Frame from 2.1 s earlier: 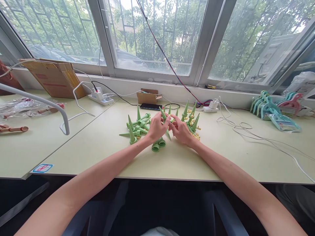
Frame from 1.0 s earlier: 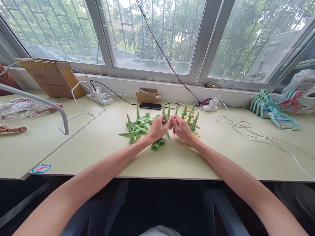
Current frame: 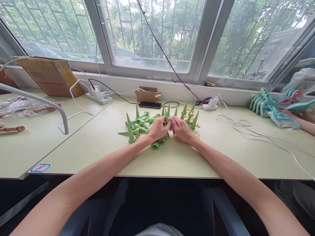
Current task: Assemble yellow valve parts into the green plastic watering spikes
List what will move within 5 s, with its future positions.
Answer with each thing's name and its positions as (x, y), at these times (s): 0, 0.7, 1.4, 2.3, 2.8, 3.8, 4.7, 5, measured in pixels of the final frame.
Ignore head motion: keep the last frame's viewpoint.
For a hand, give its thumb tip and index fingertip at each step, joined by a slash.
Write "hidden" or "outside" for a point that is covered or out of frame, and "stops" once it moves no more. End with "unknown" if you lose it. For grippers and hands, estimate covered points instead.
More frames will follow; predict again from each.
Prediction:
green plastic watering spike: (167, 118) (166, 116) (166, 112) (168, 115) (169, 115) (170, 115) (171, 116) (172, 115)
left hand: (173, 122)/(170, 125) (173, 118)/(170, 123) (172, 115)/(169, 118) (175, 122)/(171, 120) (174, 123)/(171, 121) (172, 115)/(170, 121) (173, 117)/(171, 119) (173, 118)/(172, 117)
right hand: (171, 118)/(170, 125) (173, 116)/(169, 123) (172, 117)/(172, 120) (173, 116)/(175, 122) (173, 118)/(174, 123) (172, 117)/(171, 119) (171, 119)/(175, 123) (172, 119)/(176, 123)

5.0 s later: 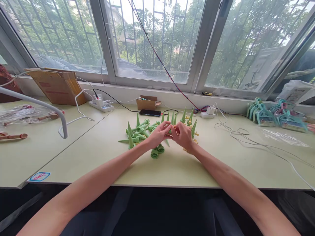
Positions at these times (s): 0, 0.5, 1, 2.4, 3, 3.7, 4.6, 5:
green plastic watering spike: (172, 123) (173, 122) (173, 121) (170, 124) (169, 124) (167, 132) (168, 138) (167, 144)
small yellow valve part: (172, 128) (174, 127) (174, 127) hidden hidden (172, 131) (173, 139) (172, 144)
left hand: (173, 126)/(172, 125) (174, 127)/(173, 124) (175, 127)/(174, 125) (171, 123)/(172, 131) (170, 122)/(172, 129) (173, 123)/(169, 129) (173, 135)/(172, 129) (170, 135)/(172, 132)
right hand: (172, 127)/(175, 131) (173, 126)/(177, 132) (174, 126)/(177, 132) (168, 132)/(174, 138) (168, 131)/(173, 137) (177, 124)/(178, 131) (180, 120)/(182, 128) (179, 121)/(182, 128)

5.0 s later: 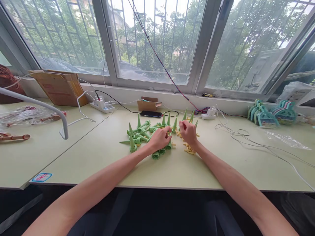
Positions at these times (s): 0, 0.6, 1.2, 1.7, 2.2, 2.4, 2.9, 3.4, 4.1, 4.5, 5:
green plastic watering spike: hidden hidden hidden hidden hidden hidden (171, 134) (173, 132) (175, 138) stops
left hand: (171, 136)/(173, 133) (171, 134)/(171, 134) (171, 134)/(172, 134) (171, 134)/(172, 134) (171, 134)/(172, 134) (170, 133)/(172, 134) (171, 131)/(172, 132) (172, 133)/(175, 132) (172, 126)/(171, 130) stops
right hand: (180, 122)/(183, 129) (179, 131)/(179, 133) (179, 135)/(180, 135) (180, 135)/(181, 136) (179, 130)/(180, 132) (175, 129)/(176, 131) (173, 129)/(173, 132) (177, 125)/(176, 129) (175, 125)/(174, 129) (173, 126)/(172, 130) (172, 127)/(171, 129)

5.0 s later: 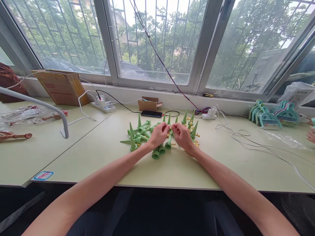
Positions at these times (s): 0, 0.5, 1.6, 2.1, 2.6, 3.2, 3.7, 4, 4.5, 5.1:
green plastic watering spike: (168, 143) (168, 143) (168, 143) (168, 146) (169, 140) (170, 140) (170, 137) (167, 132) (162, 127) (163, 127)
small yellow valve part: (174, 144) (174, 144) (174, 144) (174, 144) (173, 138) (172, 137) (170, 136) (170, 136) stops
left hand: (170, 126)/(168, 131) (169, 125)/(167, 130) (171, 139)/(172, 140) (170, 140)/(174, 139) (170, 132)/(173, 133) (171, 134)/(171, 136) (170, 132)/(172, 132) (167, 128)/(168, 127) (163, 126)/(165, 124) (164, 126)/(165, 124)

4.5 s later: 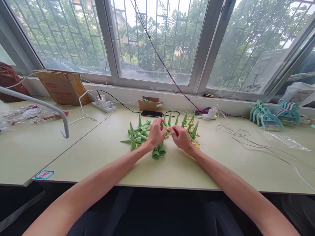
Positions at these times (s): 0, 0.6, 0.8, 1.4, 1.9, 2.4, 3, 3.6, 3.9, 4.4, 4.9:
left hand: (164, 126)/(165, 124) (164, 126)/(166, 124) (165, 127)/(166, 124) (166, 127)/(167, 125) (165, 126)/(167, 124) (165, 125)/(167, 121) (170, 132)/(173, 126) (171, 131)/(172, 127) stops

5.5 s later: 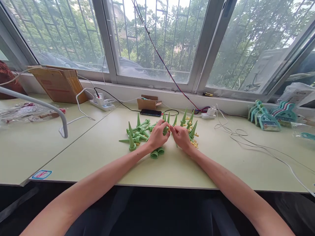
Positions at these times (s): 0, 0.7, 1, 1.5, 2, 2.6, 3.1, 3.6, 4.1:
right hand: (171, 126)/(175, 136) (170, 127)/(172, 134) (167, 130)/(168, 133) (167, 130)/(168, 134) (170, 129)/(171, 137) (168, 132)/(170, 138) (168, 132)/(168, 133) (169, 130)/(170, 134) (170, 130)/(169, 131)

